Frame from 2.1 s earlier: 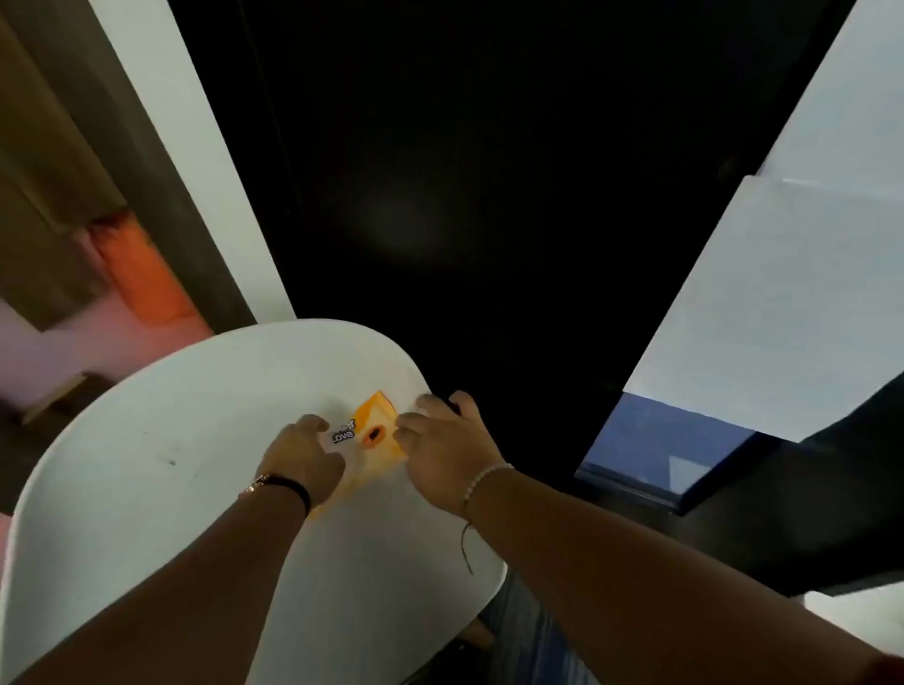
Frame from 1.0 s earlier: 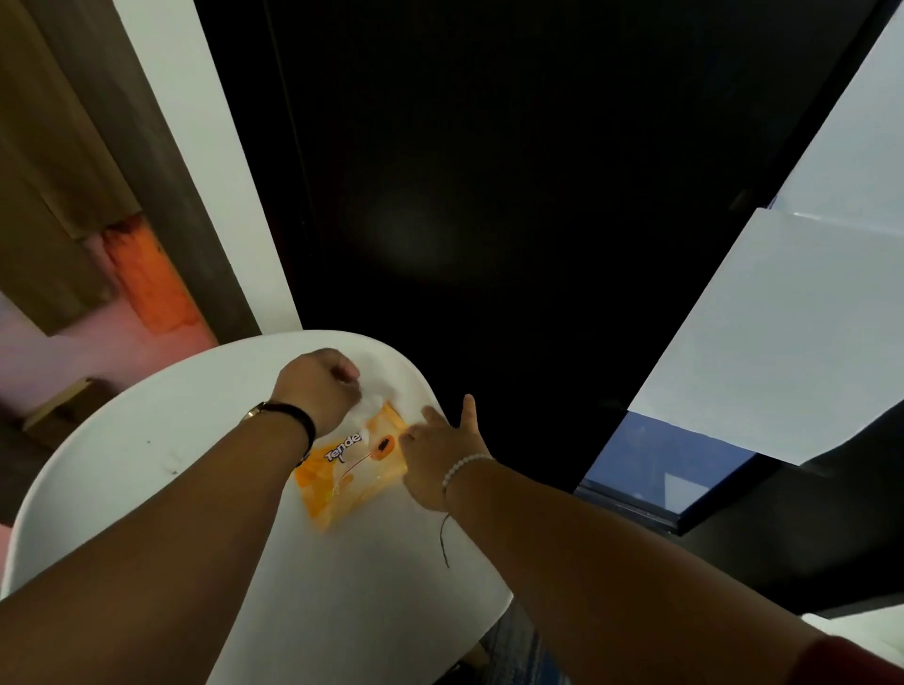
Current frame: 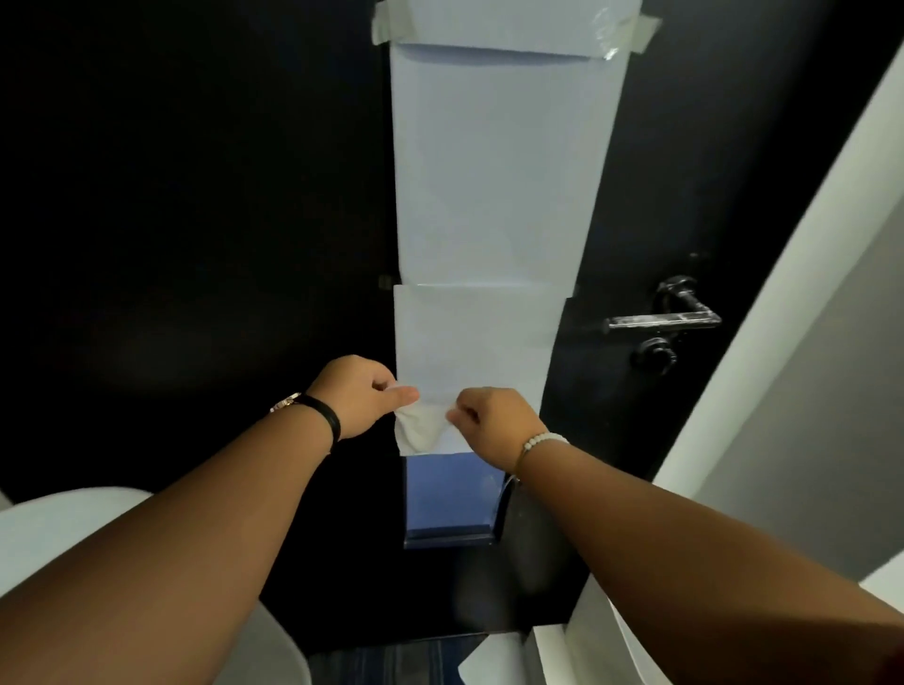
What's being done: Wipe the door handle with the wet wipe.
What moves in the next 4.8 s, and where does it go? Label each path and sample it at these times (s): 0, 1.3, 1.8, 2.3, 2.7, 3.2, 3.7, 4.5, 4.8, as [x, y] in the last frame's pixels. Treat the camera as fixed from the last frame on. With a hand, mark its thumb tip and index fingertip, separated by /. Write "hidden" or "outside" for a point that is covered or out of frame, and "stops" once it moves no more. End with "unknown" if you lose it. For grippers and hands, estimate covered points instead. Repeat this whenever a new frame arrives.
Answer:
white wet wipe: [422, 425] [664, 312] [692, 278] [656, 340] [632, 381] hidden hidden hidden [644, 311]
left hand: [414, 391]/[385, 411] [626, 269]/[626, 293] [588, 265]/[584, 289] [585, 265]/[591, 292] [581, 260]/[585, 287] [605, 274]/[601, 283] [600, 295]/[599, 301] [628, 279]/[621, 235] [626, 282]/[621, 233]
right hand: [451, 408]/[467, 427] [689, 285]/[702, 295] [688, 252]/[694, 272] [583, 327]/[604, 343] [575, 318]/[598, 337] [587, 324]/[602, 331] [605, 323]/[619, 333] [635, 301]/[648, 333] [649, 327]/[648, 319]

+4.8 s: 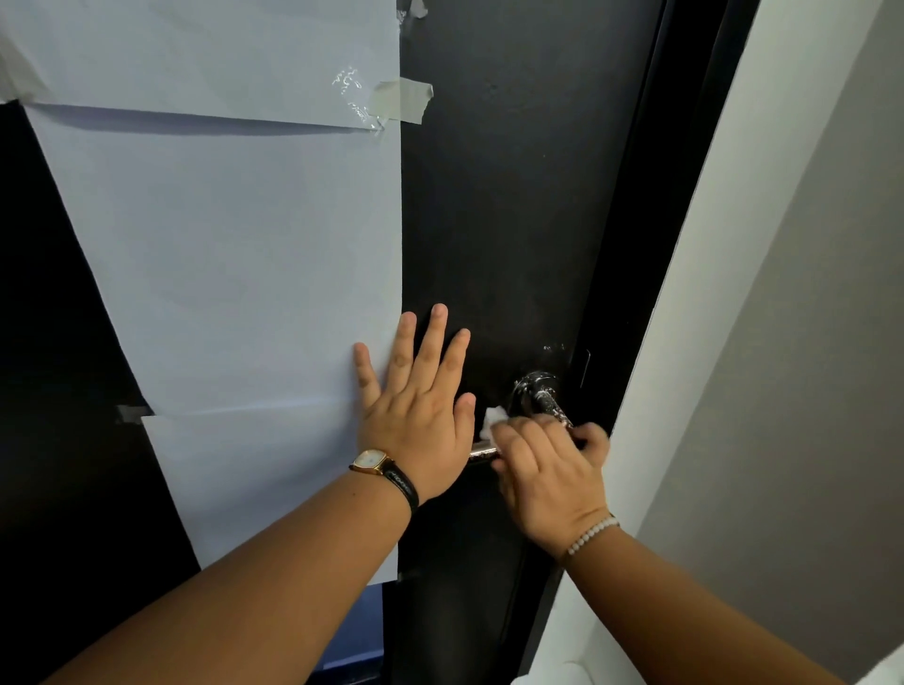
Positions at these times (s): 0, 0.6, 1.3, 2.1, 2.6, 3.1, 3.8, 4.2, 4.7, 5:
white wet wipe: [494, 421] [501, 422] [510, 424] [559, 488] [548, 473] [548, 466] [555, 455] [548, 479] [527, 384] [513, 386]
left hand: [463, 390]/[456, 328] [463, 401]/[458, 327] [465, 410]/[474, 375] [509, 403]/[502, 418] [509, 402]/[500, 423] [506, 396]/[498, 421] [509, 396]/[501, 423] stops
right hand: [499, 445]/[502, 429] [488, 405]/[511, 441] [518, 452]/[510, 422] [556, 421]/[539, 392] [543, 408]/[532, 391] [544, 380]/[547, 397] [533, 395]/[533, 396] [551, 430]/[543, 424] [531, 378]/[525, 374] [527, 382]/[519, 385]

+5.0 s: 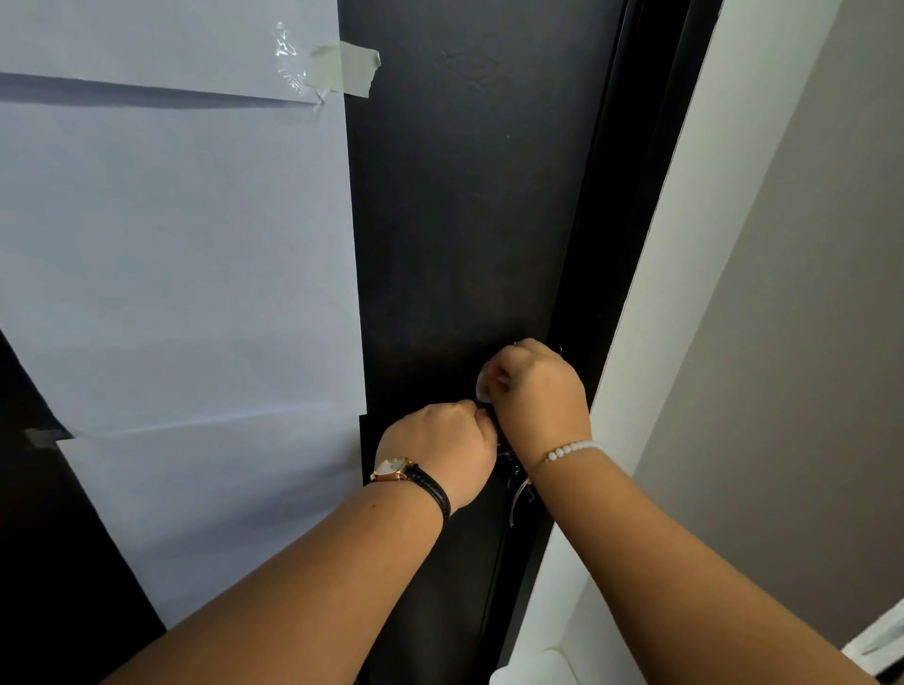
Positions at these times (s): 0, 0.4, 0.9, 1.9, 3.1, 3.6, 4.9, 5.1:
white wet wipe: [483, 384] [508, 364] [508, 362] hidden [512, 356] [531, 470] [494, 395] [489, 384]
left hand: [480, 399]/[474, 425] [480, 398]/[475, 422] [479, 397]/[472, 421] [479, 398]/[472, 422] [481, 397]/[473, 419] [480, 396]/[473, 420] [476, 401]/[472, 444] [476, 400]/[470, 442]
right hand: [497, 379]/[489, 383] [522, 349]/[522, 359] [528, 347]/[521, 347] [492, 379]/[482, 373] [515, 376]/[507, 367] [535, 370]/[533, 364] [474, 387]/[493, 380] [488, 377]/[504, 370]

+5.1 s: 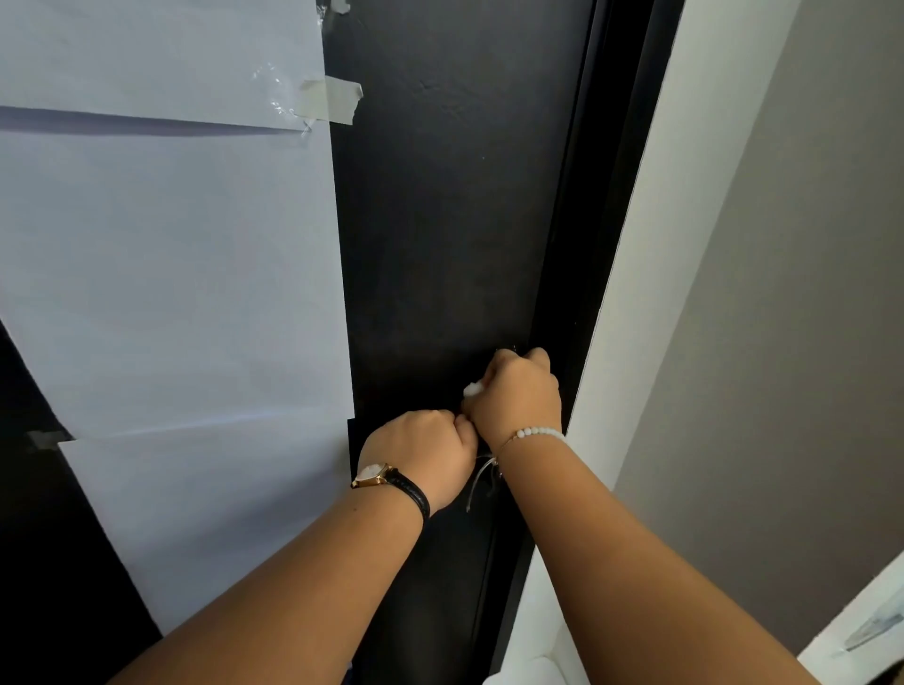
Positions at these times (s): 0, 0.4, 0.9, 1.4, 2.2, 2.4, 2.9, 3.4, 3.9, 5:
white wet wipe: [473, 390] [511, 384] [504, 458] [494, 460] [486, 429] [480, 430] [483, 431] [475, 464] [482, 422] [496, 380]
left hand: [459, 405]/[453, 446] [459, 403]/[453, 440] [459, 402]/[452, 437] [460, 405]/[452, 437] [461, 409]/[453, 438] [466, 429]/[456, 450] [481, 416]/[455, 422] [481, 404]/[459, 414] [467, 397]/[458, 406] [475, 362]/[479, 367]
right hand: [472, 383]/[487, 376] [503, 379]/[504, 389] [509, 413]/[506, 409] [505, 429]/[509, 410] [492, 434]/[497, 418] [502, 434]/[504, 424] [521, 442]/[508, 429] [515, 386]/[503, 378] [515, 388]/[501, 386] [516, 379]/[510, 360]

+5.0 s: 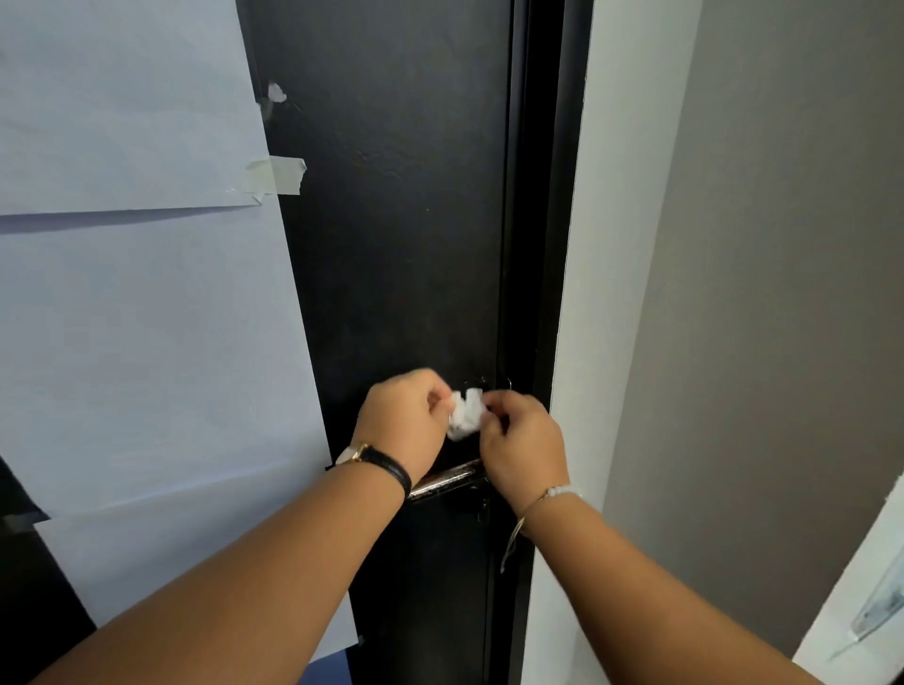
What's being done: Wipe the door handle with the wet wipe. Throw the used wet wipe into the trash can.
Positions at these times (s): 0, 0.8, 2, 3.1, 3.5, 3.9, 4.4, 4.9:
white wet wipe: [468, 412] [485, 447] [476, 403] [494, 441] [499, 450] [529, 447] [598, 504] [576, 676]
left hand: [445, 397]/[450, 401] [433, 425]/[472, 397] [413, 422]/[444, 398] [406, 427]/[433, 395] [404, 430]/[434, 398] [515, 444]/[523, 391] [585, 526]/[558, 530] [535, 652]/[555, 658]
right hand: [487, 409]/[480, 391] [488, 468]/[479, 452] [486, 401]/[477, 401] [466, 448]/[466, 421] [490, 467]/[486, 454] [538, 443]/[510, 415] [616, 488]/[602, 487] outside

